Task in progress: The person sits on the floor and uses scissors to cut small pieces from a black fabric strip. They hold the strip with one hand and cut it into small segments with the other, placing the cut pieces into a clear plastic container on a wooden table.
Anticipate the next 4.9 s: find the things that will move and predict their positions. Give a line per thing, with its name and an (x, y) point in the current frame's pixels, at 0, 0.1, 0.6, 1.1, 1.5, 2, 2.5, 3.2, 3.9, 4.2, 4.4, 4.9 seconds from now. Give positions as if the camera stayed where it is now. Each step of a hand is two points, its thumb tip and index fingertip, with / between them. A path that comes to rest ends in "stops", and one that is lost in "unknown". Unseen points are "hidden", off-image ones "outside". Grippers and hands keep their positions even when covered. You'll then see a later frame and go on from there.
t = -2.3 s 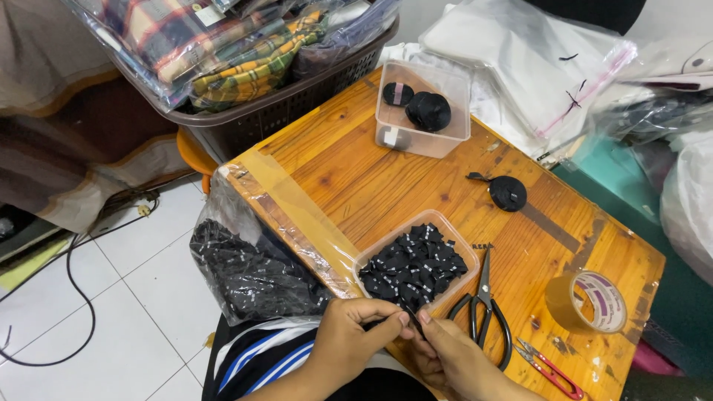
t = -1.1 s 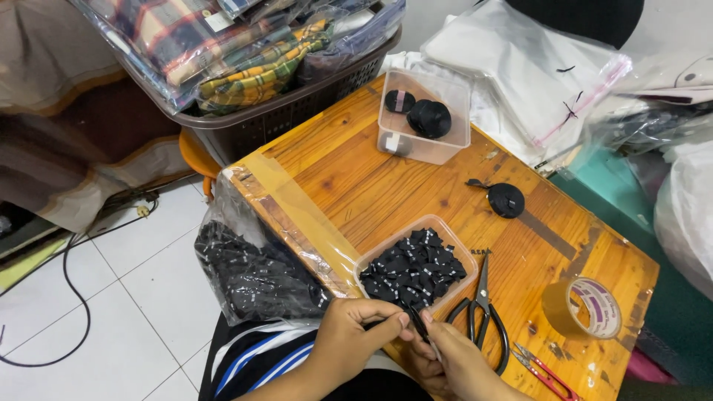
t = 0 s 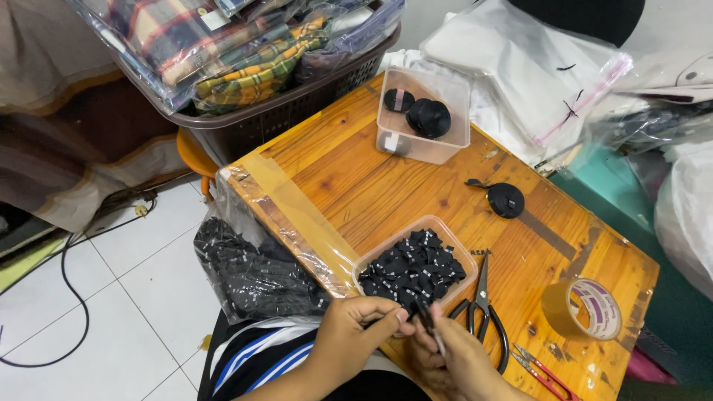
black thread snips: (430, 324) (447, 320) (467, 315) (438, 330) (421, 327) (420, 327) (421, 329) (420, 330) (418, 329) (419, 330) (426, 327) (459, 312)
black fabric strip: (390, 319) (393, 313) (408, 323) (390, 316) (392, 321) (392, 321) (394, 322) (392, 323) (390, 324) (391, 323) (401, 316) (408, 316)
left hand: (405, 316)/(413, 321) (407, 315)/(410, 322) (417, 328)/(416, 329) (398, 309)/(403, 311) (405, 315)/(411, 320) (406, 317)/(413, 322) (407, 318)/(416, 325) (406, 322)/(414, 326) (407, 320)/(412, 325) (407, 320)/(413, 329) (406, 314)/(414, 323) (408, 322)/(403, 297)
right hand: (430, 302)/(429, 347) (458, 303)/(432, 337) (430, 317)/(432, 325) (438, 311)/(429, 348) (427, 316)/(429, 350) (423, 309)/(432, 351) (424, 311)/(431, 351) (420, 310)/(430, 353) (419, 308)/(426, 354) (419, 310)/(429, 352) (427, 303)/(434, 350) (422, 324)/(419, 311)

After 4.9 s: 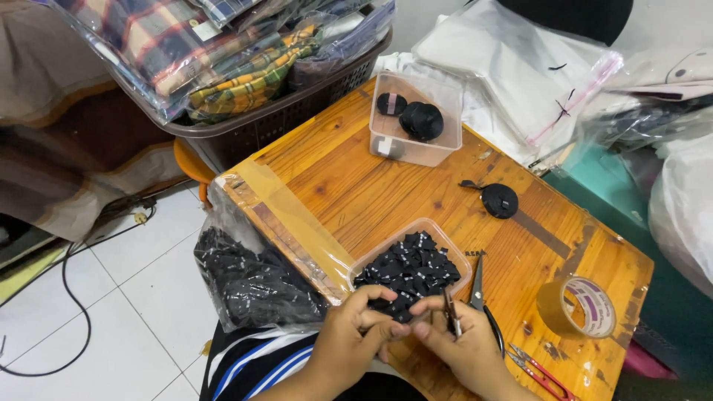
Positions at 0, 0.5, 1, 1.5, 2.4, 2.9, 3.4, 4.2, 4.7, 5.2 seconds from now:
black thread snips: (451, 314) (455, 313) (455, 313) (454, 313) (424, 334) (419, 335) stops
left hand: (400, 325)/(395, 300) (403, 337)/(408, 334) (405, 336)/(409, 334) (403, 334)/(406, 331) (392, 319)/(392, 311) (392, 316)/(391, 288) (394, 326)/(405, 306) (402, 335)/(408, 311) (405, 337)/(415, 317) (403, 331)/(409, 320)
right hand: (415, 326)/(412, 314) (422, 317)/(420, 321) (420, 317)/(419, 322) (419, 320)/(414, 316) (424, 312)/(424, 356) (419, 313)/(424, 361) stops

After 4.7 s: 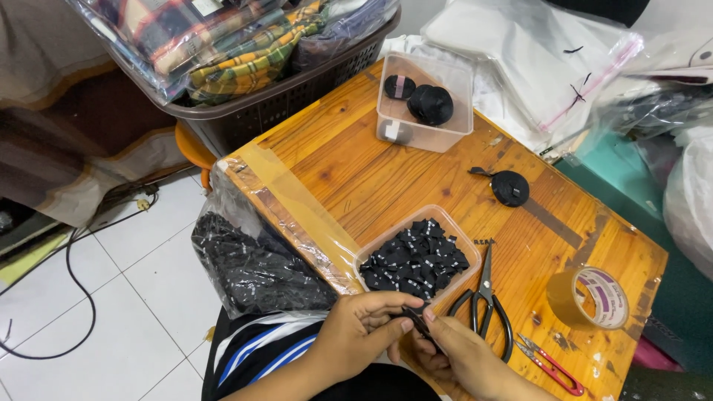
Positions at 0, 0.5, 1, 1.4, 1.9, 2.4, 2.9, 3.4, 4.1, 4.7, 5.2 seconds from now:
black thread snips: (422, 325) (424, 326) (422, 326) (436, 323) (445, 304) (458, 312) (466, 305) (453, 329) (430, 333) stops
black fabric strip: (404, 313) (405, 314) (404, 313) (398, 312) (390, 318) (399, 328) (426, 327) (406, 312) (410, 318) (415, 322) (414, 323)
left hand: (411, 325)/(423, 305) (410, 320)/(416, 308) (412, 319)/(417, 317) (407, 318)/(409, 314) (406, 326)/(386, 246) (417, 335)/(410, 264) (428, 357)/(440, 301) (413, 332)/(423, 293) (419, 338)/(428, 300) (423, 345)/(433, 306) (420, 343)/(430, 307)
right hand: (422, 306)/(432, 351) (424, 302)/(433, 350) (423, 304)/(437, 347) (437, 305)/(446, 349) (455, 285)/(425, 326) (420, 319)/(415, 327) (436, 304)/(421, 312) (450, 309)/(454, 356) (427, 312)/(444, 361) stops

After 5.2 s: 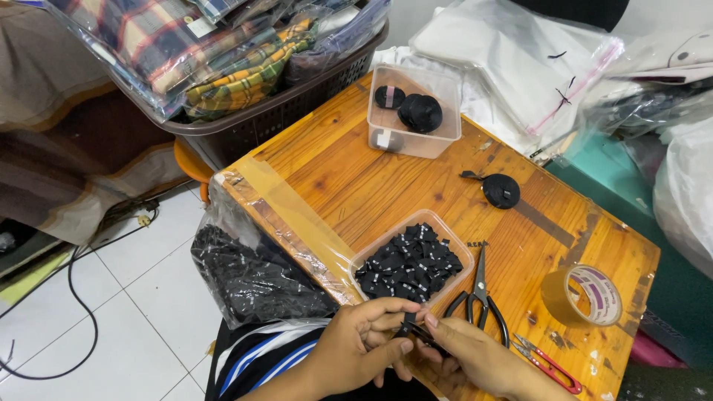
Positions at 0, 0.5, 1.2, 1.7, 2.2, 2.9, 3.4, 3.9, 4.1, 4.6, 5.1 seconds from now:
black thread snips: (423, 334) (425, 334) (426, 334) (449, 319) (450, 307) (465, 310) (459, 308) (447, 311) (438, 325) (424, 336) (420, 338)
left hand: (413, 344)/(422, 309) (411, 342)/(422, 310) (407, 336)/(414, 326) (405, 342)/(418, 330) (403, 334)/(378, 249) (410, 333)/(409, 333) (414, 354)/(435, 301) (409, 340)/(413, 313) (407, 333)/(409, 309) (416, 346)/(421, 325) (413, 349)/(420, 330)
right hand: (423, 312)/(437, 363) (424, 310)/(437, 361) (426, 308)/(437, 359) (451, 307)/(466, 349) (432, 304)/(411, 305) (428, 313)/(427, 317) (427, 314)/(423, 323) (446, 295)/(439, 328) (443, 315)/(459, 355) (430, 326)/(444, 364) (424, 326)/(443, 367)

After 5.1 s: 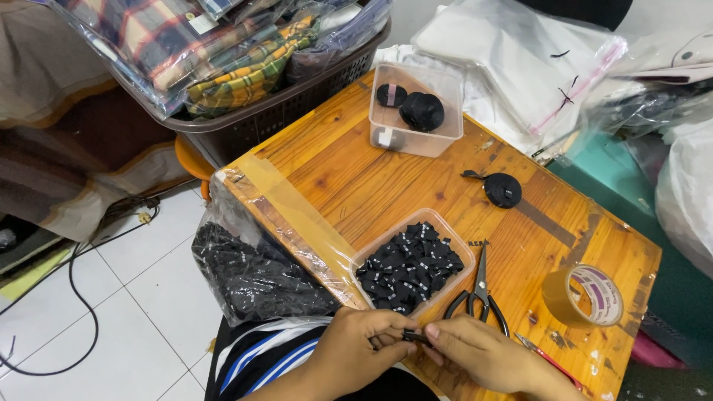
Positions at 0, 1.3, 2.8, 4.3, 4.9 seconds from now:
black thread snips: (421, 338) (422, 334) (476, 316) (445, 321) (430, 326)
black fabric strip: (407, 334) (393, 330) (414, 326) stops
left hand: (414, 349)/(421, 330) (411, 333)/(413, 336) (414, 336)/(418, 310) stops
right hand: (425, 326)/(443, 367) (424, 321)/(442, 356) (435, 320)/(433, 322) (455, 308)/(447, 344) (440, 316)/(438, 352)

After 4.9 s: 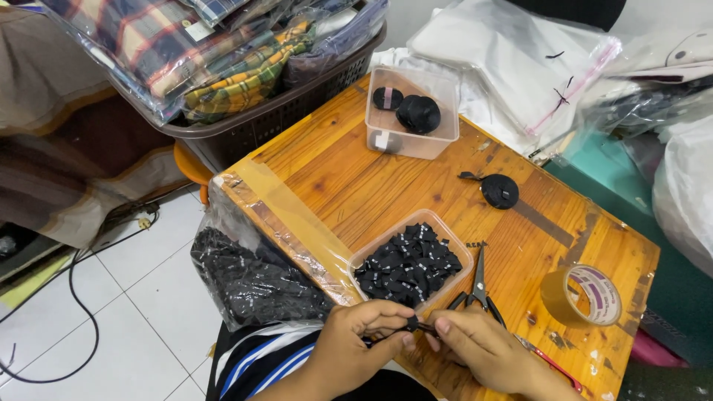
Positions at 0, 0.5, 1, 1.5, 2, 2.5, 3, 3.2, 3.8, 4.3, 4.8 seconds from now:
black thread snips: (428, 327) (427, 329) (430, 338) (425, 337) (475, 325) (463, 298) (462, 309) (464, 308) (464, 308) (449, 323) (427, 332)
black fabric strip: (410, 324) (409, 327) (406, 330) (398, 334) (400, 328) (375, 330) (409, 322) (408, 324) (422, 320) (402, 325) (410, 330)
left hand: (412, 339)/(414, 315) (413, 340)/(414, 324) (415, 342)/(417, 338) (415, 341)/(414, 334) (406, 336)/(406, 331) (400, 325)/(385, 257) (402, 330)/(407, 324) (407, 332)/(406, 329) (417, 350)/(427, 336) (414, 343)/(414, 300) (417, 355)/(424, 308)
right hand: (437, 318)/(436, 354) (434, 320)/(438, 356) (431, 320)/(439, 362) (426, 322)/(447, 361) (477, 313)/(491, 353) (470, 288)/(450, 322) (427, 318)/(420, 313) (432, 314)/(428, 320) (437, 308)/(426, 315) (449, 309)/(456, 346) (431, 319)/(442, 358)

